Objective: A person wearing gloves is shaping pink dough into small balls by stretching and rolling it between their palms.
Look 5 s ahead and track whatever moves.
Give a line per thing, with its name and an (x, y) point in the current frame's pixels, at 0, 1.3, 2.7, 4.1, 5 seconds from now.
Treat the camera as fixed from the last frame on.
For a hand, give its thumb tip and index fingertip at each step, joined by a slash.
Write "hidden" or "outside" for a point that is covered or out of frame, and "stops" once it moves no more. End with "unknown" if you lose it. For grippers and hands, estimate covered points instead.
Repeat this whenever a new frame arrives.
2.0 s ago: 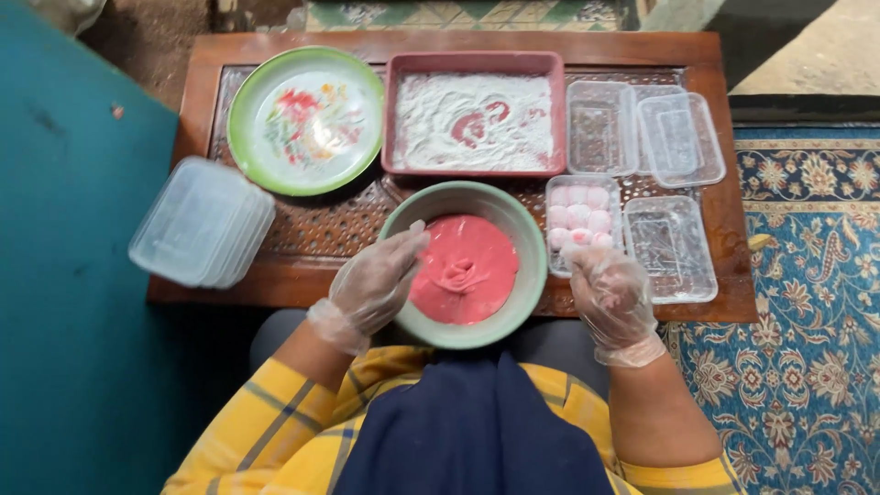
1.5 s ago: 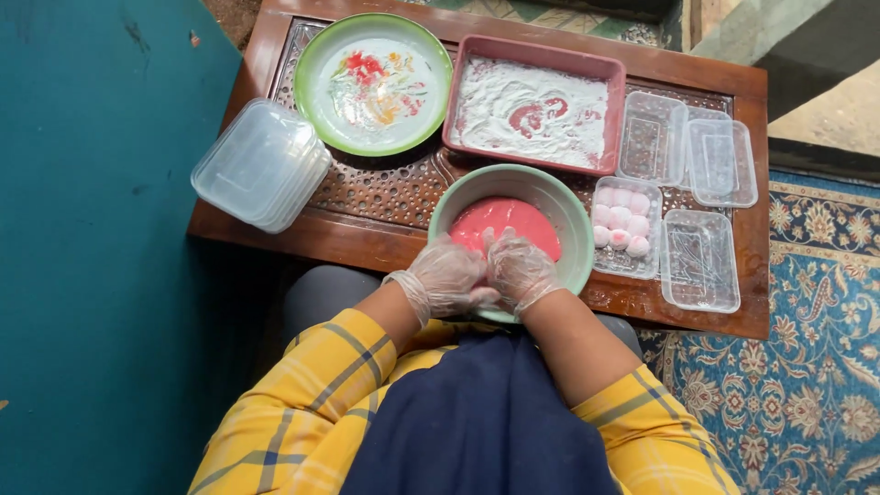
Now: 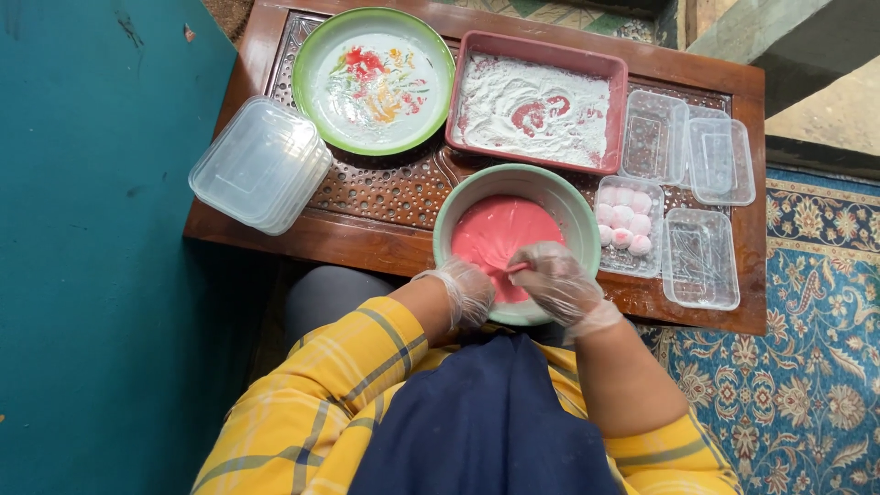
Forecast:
small piece of pink dough: (512, 269) (546, 247) (511, 254) (521, 260) (500, 268)
left hand: (487, 297)/(482, 301) (521, 234)/(533, 214) (518, 247)/(512, 268) (496, 266)/(498, 274) (514, 272)/(513, 285)
right hand: (510, 277)/(505, 269) (534, 251)/(549, 217) (527, 266)/(523, 217) (534, 263)/(532, 255) (500, 287)/(504, 255)

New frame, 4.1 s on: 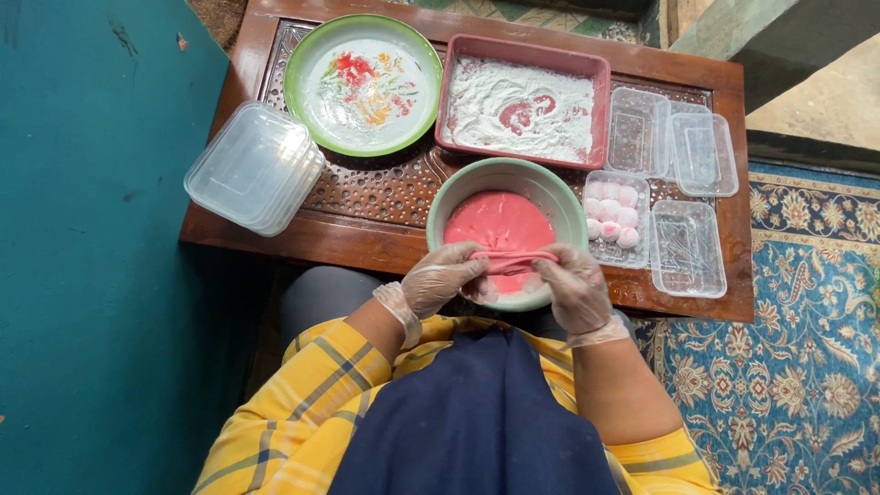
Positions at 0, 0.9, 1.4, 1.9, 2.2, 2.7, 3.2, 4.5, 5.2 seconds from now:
small piece of pink dough: (513, 257) (493, 266) (520, 255) (493, 259) (496, 266) (513, 258) (493, 267) (436, 229) (493, 270)
left hand: (489, 263)/(491, 271) (507, 269)/(506, 283) (477, 247)/(474, 260) (495, 265)/(495, 267) (493, 266)/(503, 271) (465, 253)/(480, 259) (487, 247)/(491, 256) (445, 228)/(448, 230) (490, 255)/(504, 264)
right hand: (526, 260)/(524, 253) (494, 285)/(497, 253) (559, 251)/(564, 249) (491, 281)/(508, 220) (493, 280)/(489, 265) (550, 261)/(546, 237) (476, 282)/(490, 244) (485, 270)/(489, 224) (493, 270)/(478, 238)

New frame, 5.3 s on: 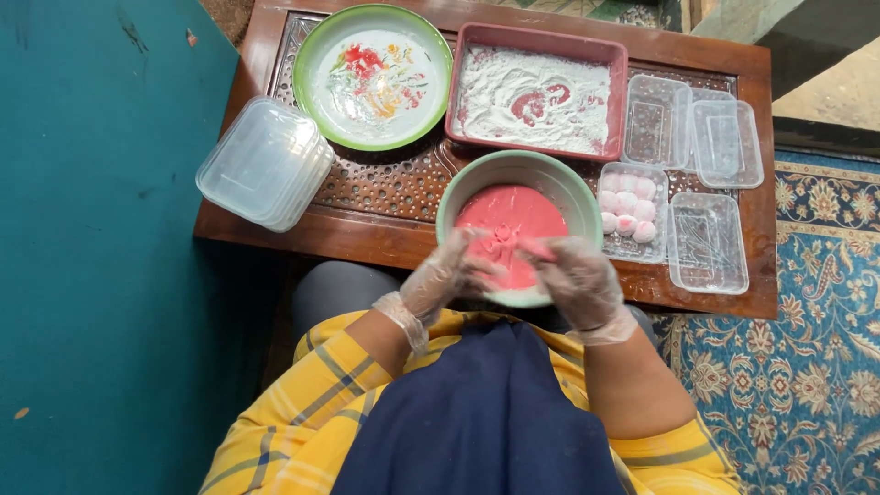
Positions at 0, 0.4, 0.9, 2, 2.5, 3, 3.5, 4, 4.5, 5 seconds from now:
small piece of pink dough: (523, 249) (512, 266) (507, 277) (503, 292) (536, 283) (497, 300) (505, 302) (503, 310) (503, 314) (529, 301)
left hand: (468, 227)/(495, 233) (510, 276)/(521, 267) (499, 281)/(500, 293) (516, 300)/(523, 307) (477, 278)/(485, 285) (496, 288)/(500, 306) (501, 305)/(500, 319) (497, 294)/(516, 314) (509, 308)/(511, 322) (467, 291)/(470, 301)
right hand: (531, 257)/(532, 242) (513, 282)/(506, 269) (533, 261)/(527, 249) (501, 294)/(493, 268) (586, 278)/(587, 275) (506, 311)/(515, 271) (515, 304)/(508, 291) (507, 306)/(514, 291) (490, 318)/(489, 296) (576, 310)/(574, 298)

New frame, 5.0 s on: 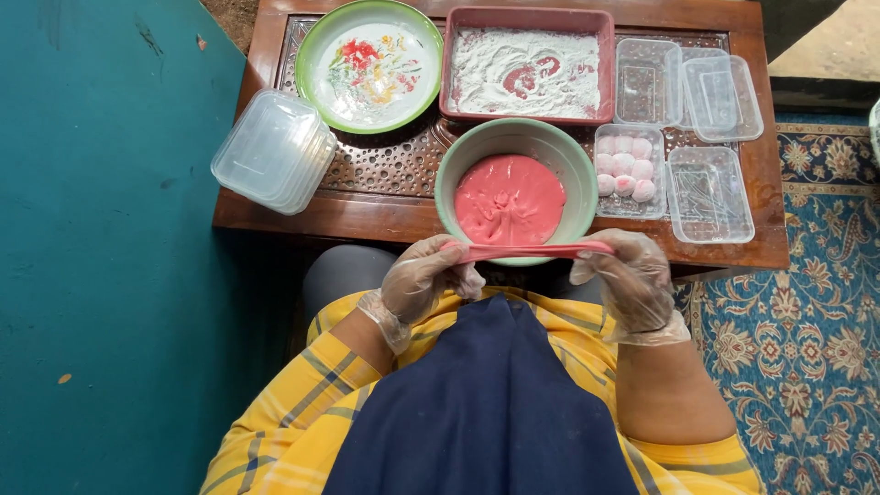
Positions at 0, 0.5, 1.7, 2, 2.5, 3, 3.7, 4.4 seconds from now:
small piece of pink dough: (525, 252) (491, 256) (490, 261) (499, 264) (520, 255) (479, 257) (519, 266) (492, 261)
left hand: (465, 246)/(468, 255) (485, 253)/(495, 262) (509, 262)/(511, 266) (505, 265)/(502, 274) (468, 247)/(465, 259) (507, 256)/(515, 243) (476, 259)/(477, 278) (499, 261)/(501, 275)
right hand: (571, 258)/(570, 247) (481, 284)/(488, 210) (488, 265)/(484, 223) (488, 276)/(482, 251) (554, 261)/(557, 248) (479, 264)/(467, 242) (538, 277)/(540, 261) (489, 277)/(497, 276)

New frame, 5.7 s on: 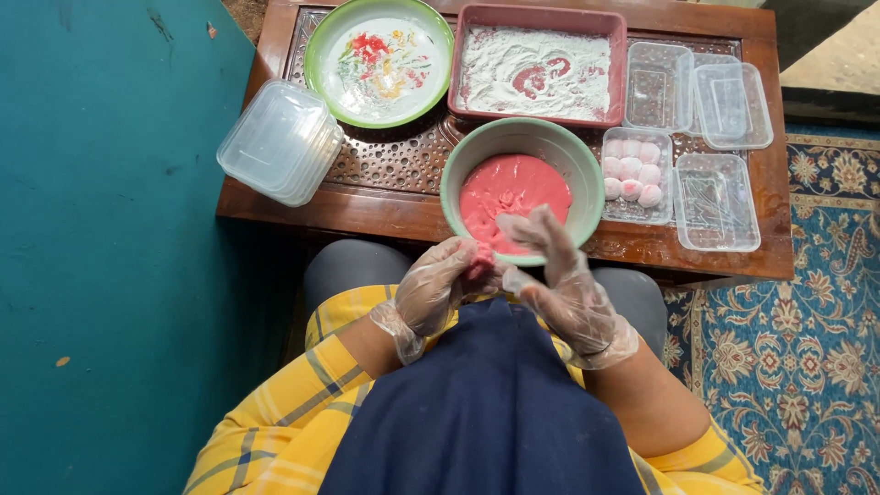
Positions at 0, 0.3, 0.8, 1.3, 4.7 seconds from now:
small piece of pink dough: (480, 263) (502, 261) (483, 268) (502, 274) (505, 261)
left hand: (475, 245)/(481, 263) (489, 241)/(513, 243) (493, 211)/(528, 204) (505, 216)/(521, 212) (513, 260)/(516, 220)
right hand: (506, 290)/(536, 201) (509, 265)/(498, 249) (482, 271)/(483, 246) (483, 240)/(490, 177) (491, 218)/(496, 150)

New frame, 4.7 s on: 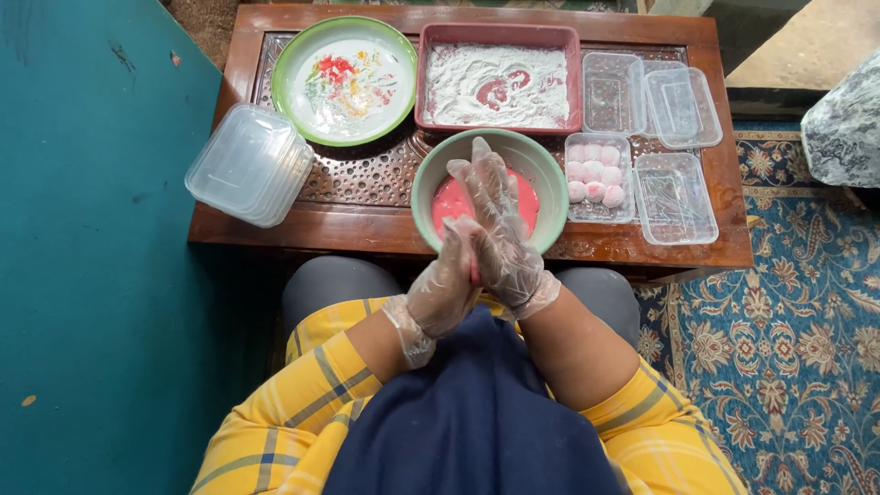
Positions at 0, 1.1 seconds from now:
left hand: (484, 267)/(484, 227) (443, 204)/(475, 191)
right hand: (456, 227)/(457, 162) (409, 333)/(396, 264)

